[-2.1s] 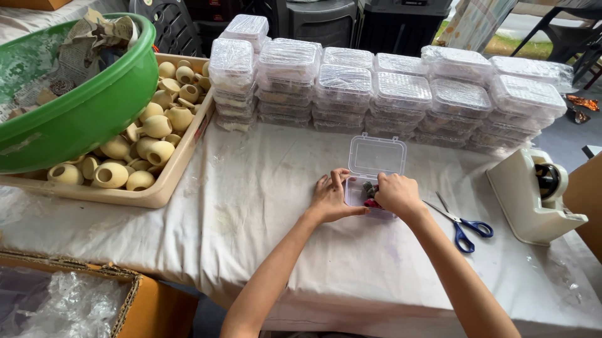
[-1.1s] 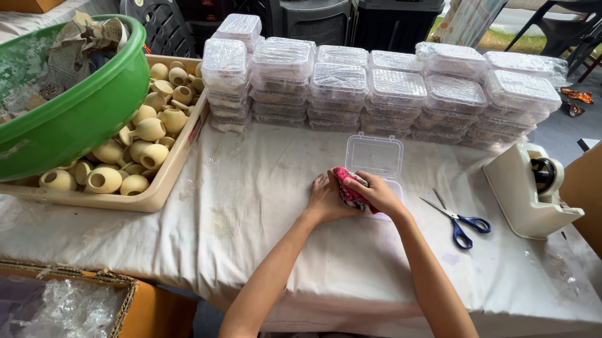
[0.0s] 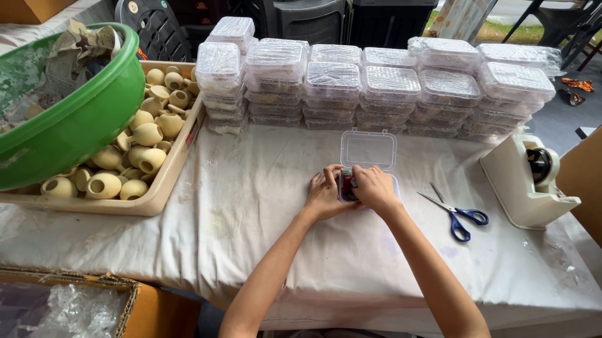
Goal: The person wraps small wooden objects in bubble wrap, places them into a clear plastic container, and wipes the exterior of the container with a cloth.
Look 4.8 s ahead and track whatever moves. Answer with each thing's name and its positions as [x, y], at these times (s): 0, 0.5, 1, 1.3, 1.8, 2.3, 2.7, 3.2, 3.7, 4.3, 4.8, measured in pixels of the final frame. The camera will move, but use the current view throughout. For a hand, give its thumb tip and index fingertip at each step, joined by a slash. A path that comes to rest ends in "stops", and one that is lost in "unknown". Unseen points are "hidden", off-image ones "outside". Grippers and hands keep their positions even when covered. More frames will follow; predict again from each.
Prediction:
red patterned cloth: [348, 186] [363, 184] [350, 189] [349, 187] [402, 152] [441, 164] stops
green plastic basin with newspaper: [58, 103] [58, 103] [58, 103] [58, 103] [58, 103] [58, 103] [58, 103] [58, 103] [58, 103] [32, 105] [5, 222]
left hand: [363, 208]/[341, 166] [363, 207]/[336, 165] [364, 208]/[337, 164] [362, 210]/[336, 161] [363, 208]/[329, 155] [364, 209]/[335, 157] [357, 188]/[338, 153] [256, 142]/[252, 144] [143, 94]/[92, 36] [56, 179]/[29, 176] unknown
right hand: [357, 187]/[359, 177] [368, 188]/[378, 186] [352, 188]/[359, 187] [346, 185]/[349, 181] [415, 145]/[414, 143] [408, 148]/[429, 133] [389, 163]/[404, 141] [383, 158]/[404, 139] [349, 187]/[372, 149] stops

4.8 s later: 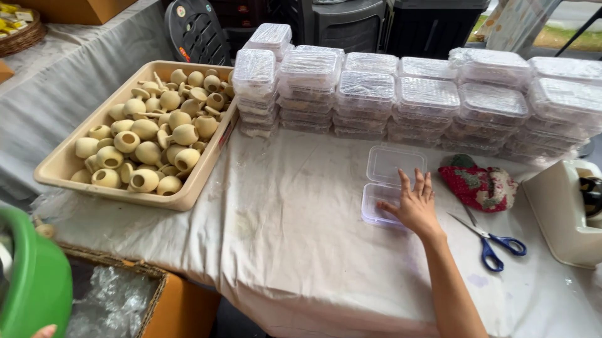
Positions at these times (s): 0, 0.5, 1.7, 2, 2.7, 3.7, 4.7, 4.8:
green plastic basin with newspaper: [63, 206] [36, 300] hidden hidden hidden hidden hidden hidden

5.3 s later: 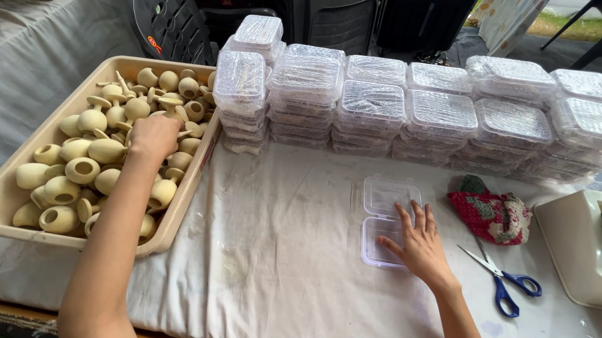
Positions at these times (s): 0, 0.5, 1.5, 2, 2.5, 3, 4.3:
left hand: [167, 136]/[174, 132] [145, 118]/[141, 130] [164, 127]/[166, 132] [115, 181]/[89, 164] [147, 128]/[127, 118] [184, 123]/[179, 121] [172, 119]/[172, 120]

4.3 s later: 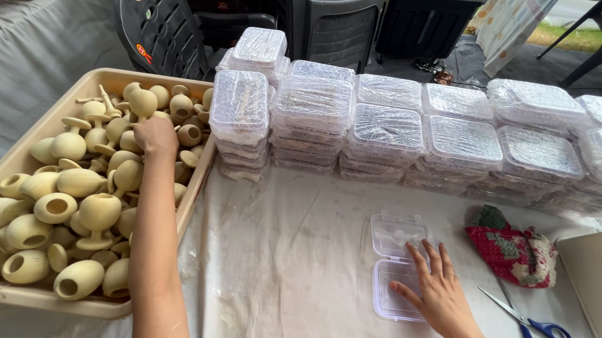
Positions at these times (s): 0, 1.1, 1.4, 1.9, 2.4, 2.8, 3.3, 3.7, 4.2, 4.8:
small wooden stick with knob end: hidden [236, 127] [336, 210] [363, 241] [379, 244] [384, 245] [398, 251] [429, 277] [421, 262] [424, 271]
small wooden stick with knob end: hidden [233, 154] [335, 233] [363, 261] [376, 264] [377, 267] [393, 280] hidden hidden hidden
small wooden stick with knob end: hidden [248, 160] [350, 227] [383, 251] [397, 265] [401, 265] [408, 267] [444, 270] [438, 272] [445, 275]
left hand: [165, 133]/[165, 133] [227, 105]/[239, 116] [332, 190]/[346, 196] [355, 232]/[367, 227] [370, 233]/[384, 230] [379, 236]/[400, 233] [402, 251]/[418, 244] [442, 295]/[437, 274] [435, 283]/[427, 267] [441, 287]/[425, 263]
right hand: [393, 285]/[409, 242] [391, 276]/[413, 239] [410, 264]/[416, 242] [412, 286]/[408, 269] [407, 279]/[407, 264] [411, 278]/[414, 263] [450, 264]/[435, 245] [445, 279]/[435, 252] [451, 274]/[448, 249] [467, 270]/[453, 260]

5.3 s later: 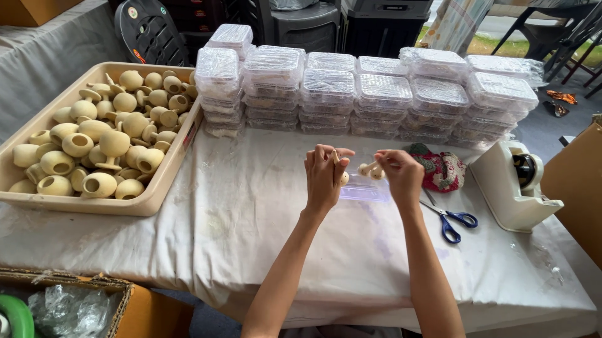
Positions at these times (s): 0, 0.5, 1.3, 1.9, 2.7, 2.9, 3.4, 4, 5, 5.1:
small wooden stick with knob end: [340, 167] [345, 163] [353, 185] [351, 189] [354, 183] [354, 182] [353, 183] [346, 184] [341, 192] [343, 191]
small wooden stick with knob end: [367, 167] [358, 179] [360, 186] [357, 182] hidden hidden hidden [359, 187] [357, 193] [357, 192]
small wooden stick with knob end: [377, 171] [363, 187] [365, 187] [366, 194] [367, 188] [368, 191] [365, 194] [368, 192] [372, 195] [373, 195]
left hand: [349, 159]/[352, 156] [357, 163]/[350, 158] [358, 189]/[358, 174] [359, 190]/[357, 180] [361, 180]/[355, 181] [365, 184]/[361, 178] [361, 188]/[357, 181] [360, 193]/[358, 177] stops
right hand: [379, 154]/[381, 151] [365, 169]/[365, 164] [359, 175]/[362, 170] [361, 180]/[363, 170] [369, 173]/[371, 147] [367, 178]/[364, 161] [361, 183]/[360, 163] [364, 184]/[361, 169] [361, 184]/[358, 177] [360, 185]/[357, 178]

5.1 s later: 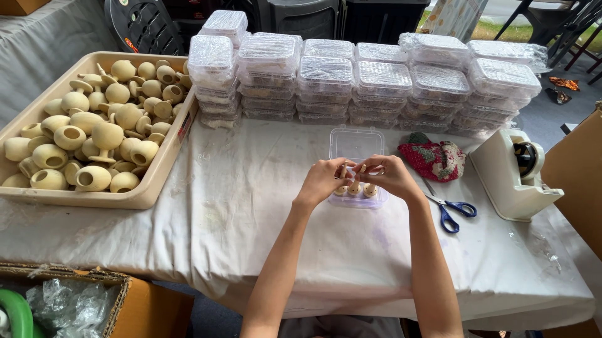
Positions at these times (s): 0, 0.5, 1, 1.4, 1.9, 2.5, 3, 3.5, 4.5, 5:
red patterned cloth: [433, 159] [433, 159] [424, 152] [421, 156] [439, 140] [413, 131] [418, 127] [378, 126] [418, 134] [407, 129]
small wooden stick with knob end: [340, 183] [337, 182] [337, 182] [336, 182] [342, 134] [396, 143] [406, 156] [370, 129] [369, 142] [396, 162]
left hand: [352, 184]/[355, 165] [339, 147]/[334, 138] [338, 147]/[336, 145] [349, 169]/[347, 161] [325, 140]/[323, 135] [390, 157]/[386, 153] [400, 183]/[399, 175] [383, 166]/[360, 131] [368, 149]/[356, 135] [391, 171]/[389, 159]
right hand: [358, 177]/[354, 170] [402, 147]/[417, 131] [404, 158]/[421, 158] [401, 167]/[413, 154] [457, 143]/[455, 130] [434, 137]/[418, 122] [430, 135]/[413, 125] [386, 130]/[379, 123] [439, 137]/[427, 124] [410, 137]/[410, 128]

